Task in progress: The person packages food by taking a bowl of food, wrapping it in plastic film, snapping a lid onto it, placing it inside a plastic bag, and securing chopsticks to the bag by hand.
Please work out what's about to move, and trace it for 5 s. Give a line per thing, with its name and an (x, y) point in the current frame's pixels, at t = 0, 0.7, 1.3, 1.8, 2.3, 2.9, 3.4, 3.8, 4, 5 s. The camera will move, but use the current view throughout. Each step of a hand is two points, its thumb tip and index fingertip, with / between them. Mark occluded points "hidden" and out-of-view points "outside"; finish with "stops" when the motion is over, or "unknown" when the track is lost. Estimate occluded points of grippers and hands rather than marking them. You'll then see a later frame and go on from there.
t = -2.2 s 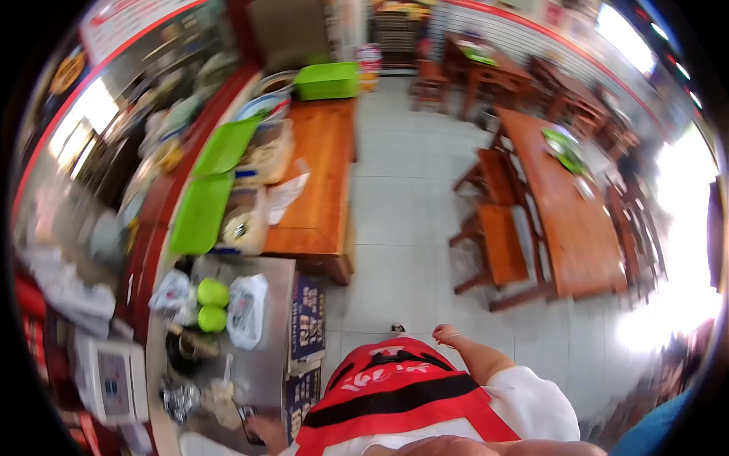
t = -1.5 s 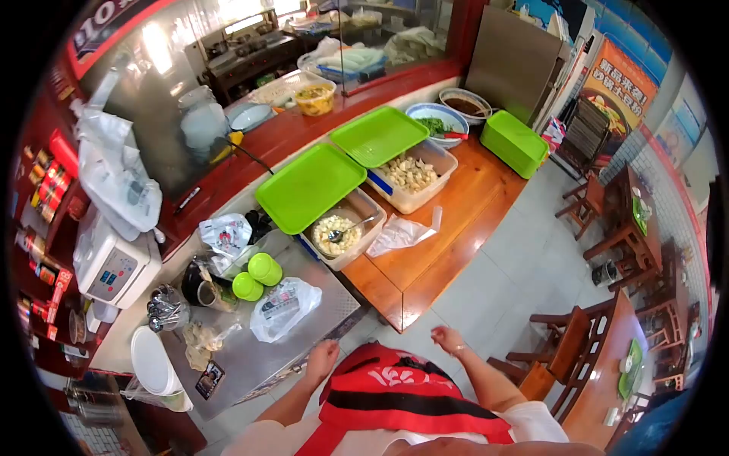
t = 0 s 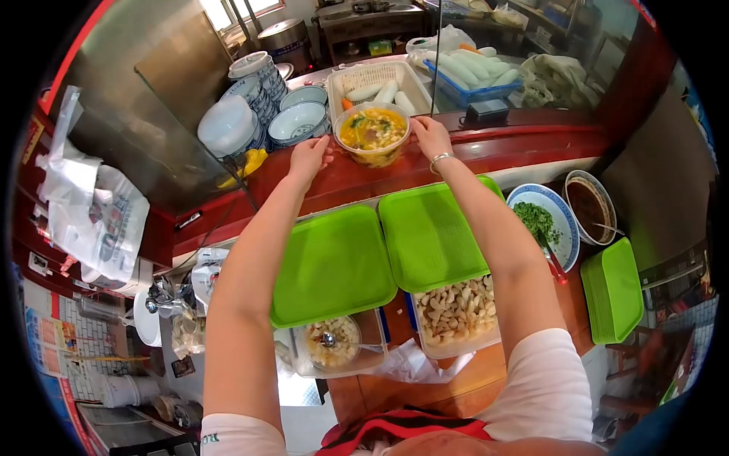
clear plastic bowl of yellow soup: (371, 133) (375, 149) (426, 327) (461, 410) (472, 398) stops
thin clear plastic film bag: (419, 365) (419, 365) (419, 365) (419, 365) (419, 365) (419, 365) (411, 357) (409, 391) (385, 406) (375, 409)
left hand: (326, 137)/(330, 143) (337, 148)/(343, 148) (376, 328)/(381, 317) (431, 408)/(433, 400) (443, 395)/(443, 383) (391, 383)/(375, 365) (370, 361)/(357, 359) (369, 404)/(367, 403) (375, 443)/(375, 441) (345, 413)/(351, 409)
right hand: (410, 121)/(413, 122) (414, 135)/(412, 133) (478, 317)/(478, 304) (494, 409)/(494, 403) (498, 399)/(500, 394) (428, 432)/(427, 432) (396, 432)/(396, 428) (396, 421)/(394, 415) (384, 413)/(387, 406) (403, 425)/(394, 415)

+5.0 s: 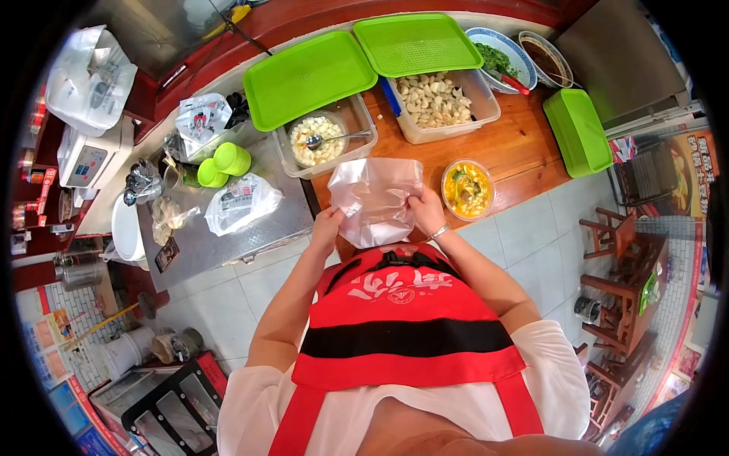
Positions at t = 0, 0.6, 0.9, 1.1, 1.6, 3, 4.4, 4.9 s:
thin clear plastic film bag: (375, 199) (360, 195) (358, 190) (362, 196) (370, 214) (367, 212) (431, 240) (475, 222)
left hand: (344, 208)/(350, 206) (336, 224)/(341, 205) (325, 203)/(340, 199) (324, 200)/(339, 204) (335, 212)/(340, 217) (307, 201)/(305, 209) (392, 218)/(392, 210) (430, 204)/(433, 197)
right hand: (409, 200)/(398, 188) (401, 196)/(389, 188) (401, 192)/(390, 183) (404, 194)/(392, 185) (408, 194)/(409, 179) (418, 190)/(422, 193) (468, 248)/(475, 242) (518, 235)/(519, 235)

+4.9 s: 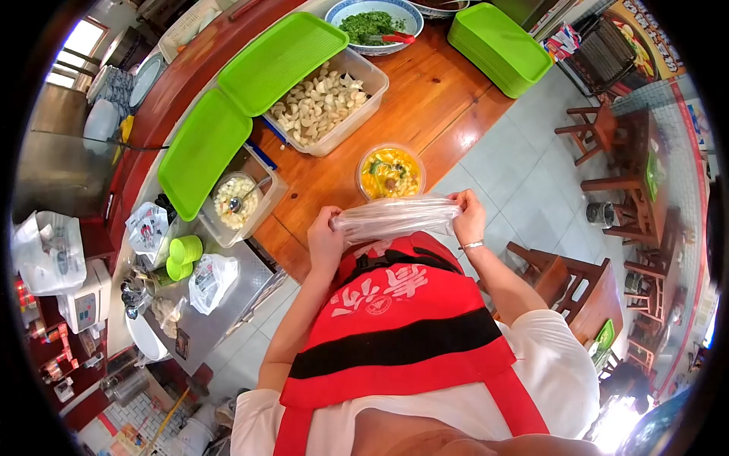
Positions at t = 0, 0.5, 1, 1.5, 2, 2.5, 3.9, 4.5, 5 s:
thin clear plastic film bag: (395, 217) (393, 180) (378, 149) (389, 168) (392, 179) stops
left hand: (340, 223)/(339, 214) (335, 182)/(351, 174) (328, 158)/(342, 148) (341, 180)/(351, 175) (359, 196)/(366, 194) (356, 190)/(355, 194) (370, 202)/(365, 195) (366, 202)/(360, 192) (355, 183)/(356, 172)
right hand: (457, 203)/(458, 204) (442, 156)/(429, 158) (415, 126)/(400, 126) (427, 151)/(416, 151) (426, 171)/(425, 178) (420, 188)/(422, 191) (417, 193)/(414, 180) (419, 176)/(419, 159) (410, 168)/(410, 162)

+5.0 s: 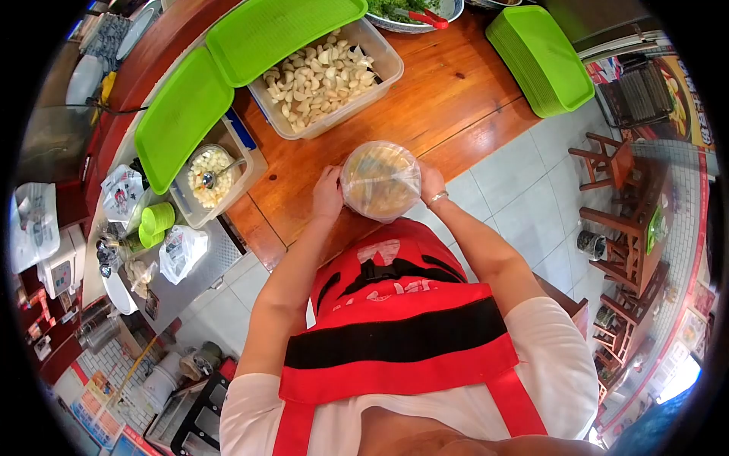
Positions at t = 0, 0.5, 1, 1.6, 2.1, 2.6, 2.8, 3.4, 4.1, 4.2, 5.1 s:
left hand: (341, 180)/(344, 167) (347, 184)/(344, 170) (370, 208)/(357, 186) (353, 203)/(352, 187) (341, 181)/(344, 169) (334, 175)/(340, 162) (325, 171)/(348, 160) (355, 204)/(333, 177) (358, 201)/(339, 176) (357, 210)/(338, 181) (257, 309)/(267, 300)
right hand: (407, 172)/(409, 164) (413, 176)/(414, 163) (414, 197)/(414, 187) (414, 187)/(412, 177) (412, 175)/(409, 166) (432, 157)/(416, 156) (434, 160)/(404, 162) (418, 192)/(426, 162) (404, 194)/(400, 170) (405, 199)/(402, 172) (374, 174)/(386, 148)

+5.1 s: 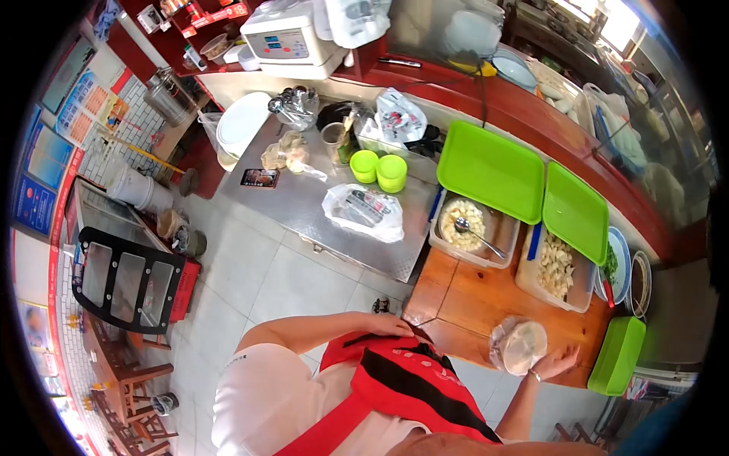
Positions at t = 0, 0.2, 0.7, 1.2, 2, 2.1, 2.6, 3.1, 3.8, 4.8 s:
round clear plastic lid: hidden hidden hidden hidden hidden hidden (253, 51) (251, 49) (304, 169) (472, 349)
left hand: (410, 336)/(410, 336) (393, 326)/(392, 326) (327, 254)/(333, 257) (234, 106)/(241, 106) (248, 61)/(246, 69) (247, 61)/(246, 68) (244, 59)/(243, 61) (243, 55)/(236, 56) (276, 165)/(276, 168) (465, 321)/(466, 317)
right hand: (561, 349)/(578, 345) (534, 315)/(553, 303) (423, 304)/(423, 291) (362, 252)/(360, 242) (343, 206)/(343, 195) (341, 204)/(341, 193) (338, 202)/(337, 191) (338, 204)/(338, 193) (348, 224)/(355, 216) (480, 370)/(487, 364)

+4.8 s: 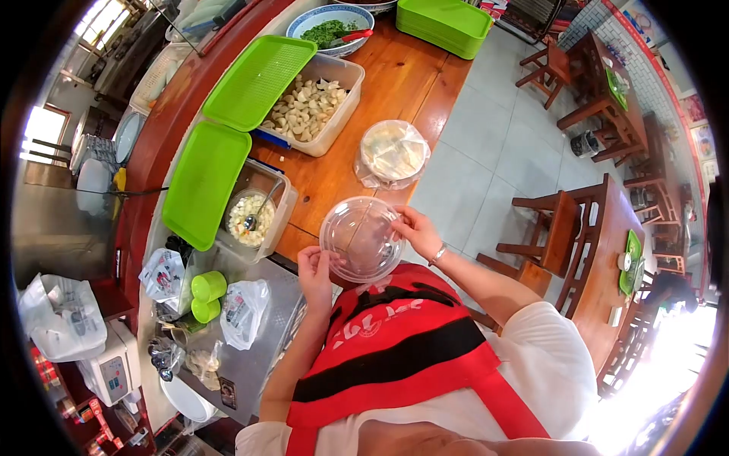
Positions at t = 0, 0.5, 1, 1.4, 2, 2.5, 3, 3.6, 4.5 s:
round clear plastic lid: (362, 239) (437, 161) (446, 120) (435, 115) (397, 141) (393, 146) (392, 147) (393, 140) (393, 141)
left hand: (323, 253)/(321, 250) (348, 239)/(350, 233) (390, 182)/(370, 166) (402, 173)/(383, 151) (372, 154)/(365, 141) (368, 160)/(361, 150) (366, 157)/(353, 150) (388, 139)/(372, 118) (403, 173)/(376, 132)
right hand: (393, 225)/(390, 214) (463, 171)/(460, 164) (473, 116)/(468, 113) (461, 107)/(457, 103) (416, 130)/(416, 124) (411, 132)/(410, 123) (405, 131)/(405, 116) (394, 142)/(387, 114) (418, 164)/(399, 125)

